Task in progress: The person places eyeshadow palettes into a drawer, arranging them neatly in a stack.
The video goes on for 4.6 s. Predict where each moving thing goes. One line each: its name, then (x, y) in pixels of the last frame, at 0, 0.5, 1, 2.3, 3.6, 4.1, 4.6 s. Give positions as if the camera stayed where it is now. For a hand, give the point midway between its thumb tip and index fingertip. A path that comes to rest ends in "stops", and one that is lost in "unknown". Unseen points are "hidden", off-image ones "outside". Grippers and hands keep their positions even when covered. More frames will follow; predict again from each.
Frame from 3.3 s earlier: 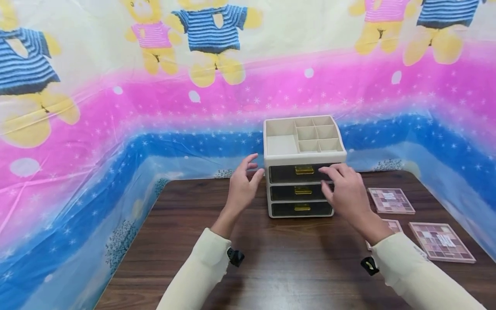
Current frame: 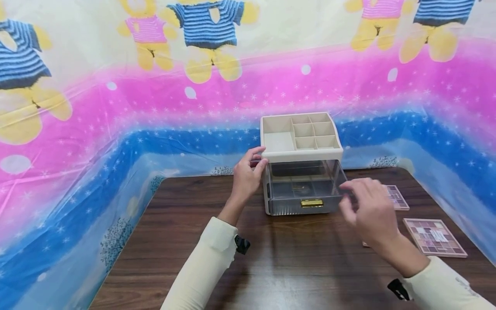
pink eyeshadow palette: (383, 232) (383, 232) (380, 231) (381, 231) (365, 178) (334, 183) (319, 184)
right hand: (336, 188) (360, 201) (357, 226) (360, 221) (351, 177) (326, 183) (313, 186)

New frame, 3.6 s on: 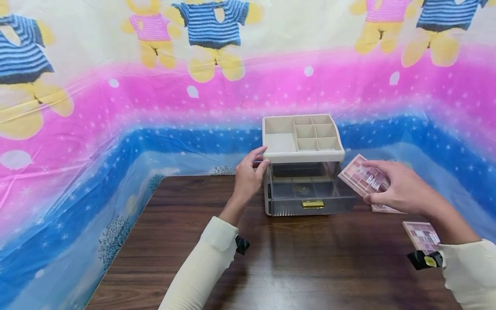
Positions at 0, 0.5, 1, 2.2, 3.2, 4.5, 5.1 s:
pink eyeshadow palette: (367, 180) (336, 184) (321, 186) (313, 186) stops
pink eyeshadow palette: (387, 201) (387, 201) (387, 201) (387, 201) (384, 199) (387, 179) (365, 171)
right hand: (352, 179) (328, 185) (315, 187) (365, 176) (367, 197) (377, 180) (359, 174)

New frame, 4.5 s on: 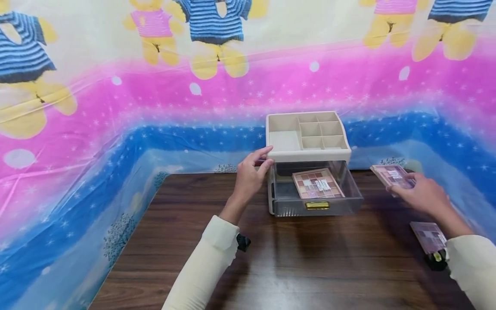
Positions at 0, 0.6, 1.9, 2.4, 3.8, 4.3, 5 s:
pink eyeshadow palette: (395, 178) (373, 170) (318, 184) stops
right hand: (384, 179) (366, 174) (327, 184) (350, 179) (415, 236) (423, 237) (422, 230)

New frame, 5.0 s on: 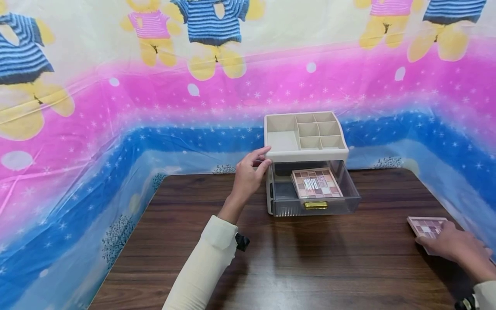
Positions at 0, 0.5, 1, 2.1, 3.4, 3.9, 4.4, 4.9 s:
pink eyeshadow palette: (434, 234) (416, 221) (405, 199) (337, 181) (318, 181) stops
right hand: (419, 229) (404, 216) (389, 195) (327, 183) (313, 195) (301, 206) (302, 203) (299, 193)

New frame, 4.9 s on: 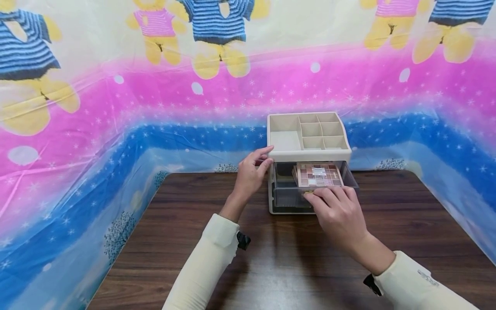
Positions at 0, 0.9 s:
translucent drawer with gold handle: (314, 183) (309, 173)
right hand: (302, 192) (297, 170)

